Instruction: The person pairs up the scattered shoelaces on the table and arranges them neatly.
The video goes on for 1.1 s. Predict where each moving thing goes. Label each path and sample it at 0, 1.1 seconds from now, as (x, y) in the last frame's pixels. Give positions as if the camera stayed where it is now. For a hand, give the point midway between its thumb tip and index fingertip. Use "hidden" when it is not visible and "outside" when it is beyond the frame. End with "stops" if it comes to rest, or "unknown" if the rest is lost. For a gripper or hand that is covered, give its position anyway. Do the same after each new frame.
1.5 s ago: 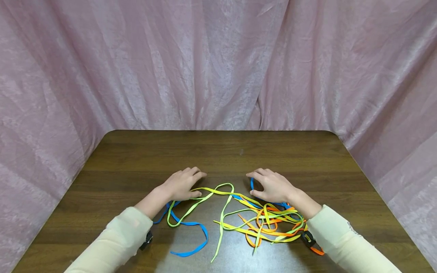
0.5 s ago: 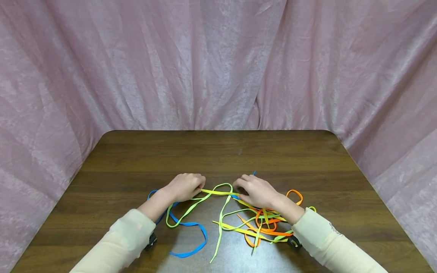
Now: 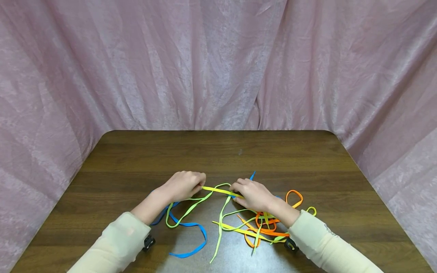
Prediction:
left hand: (199, 186) (188, 184)
right hand: (230, 195) (239, 188)

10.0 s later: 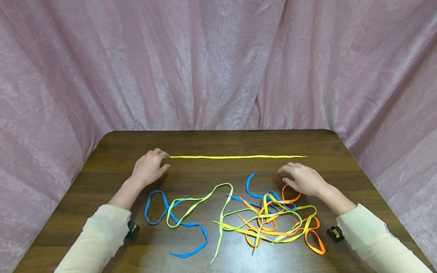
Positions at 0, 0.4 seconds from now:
left hand: (167, 162) (183, 166)

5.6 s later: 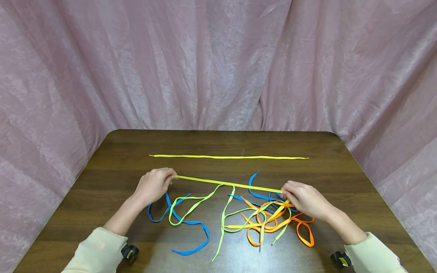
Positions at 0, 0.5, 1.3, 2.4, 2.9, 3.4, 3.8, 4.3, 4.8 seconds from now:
yellow shoelace: (249, 187) (240, 185) (230, 182) (225, 185) (227, 184) (230, 179) (230, 173) (229, 165) (228, 161)
left hand: (174, 178) (158, 179) (138, 178) (128, 184) (131, 185) (136, 178) (138, 171) (140, 164) (143, 160)
right hand: (281, 194) (287, 192) (300, 187) (317, 186) (318, 183) (320, 179) (317, 174) (313, 166) (309, 161)

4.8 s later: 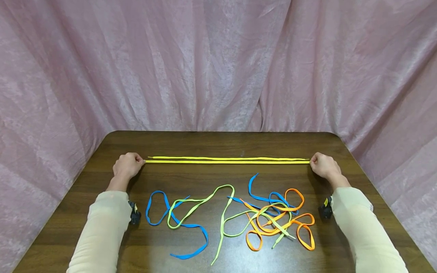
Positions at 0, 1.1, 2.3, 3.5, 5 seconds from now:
left hand: (141, 161) (151, 158) (149, 157) (165, 164) (200, 182)
right hand: (309, 163) (310, 161) (309, 161) (288, 164) (251, 184)

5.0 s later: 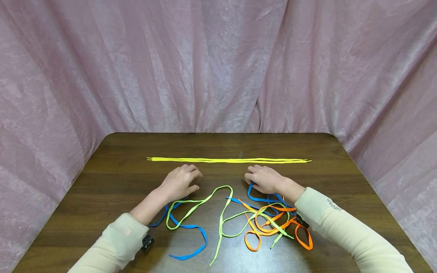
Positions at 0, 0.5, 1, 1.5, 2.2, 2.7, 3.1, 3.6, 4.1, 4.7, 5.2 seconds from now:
blue shoelace: (279, 202) (280, 202) (280, 202) (280, 202) (282, 202) (282, 203) (270, 200) (248, 195) (231, 188) (227, 174) (227, 175)
left hand: (199, 182) (215, 189) (230, 197) (232, 199) (232, 195) (213, 182) (194, 176) (172, 175) (155, 175) (142, 176) (143, 174)
right hand: (249, 185) (252, 183) (250, 181) (250, 181) (255, 179) (267, 175) (279, 171) (293, 171) (302, 174) (306, 173) (306, 171)

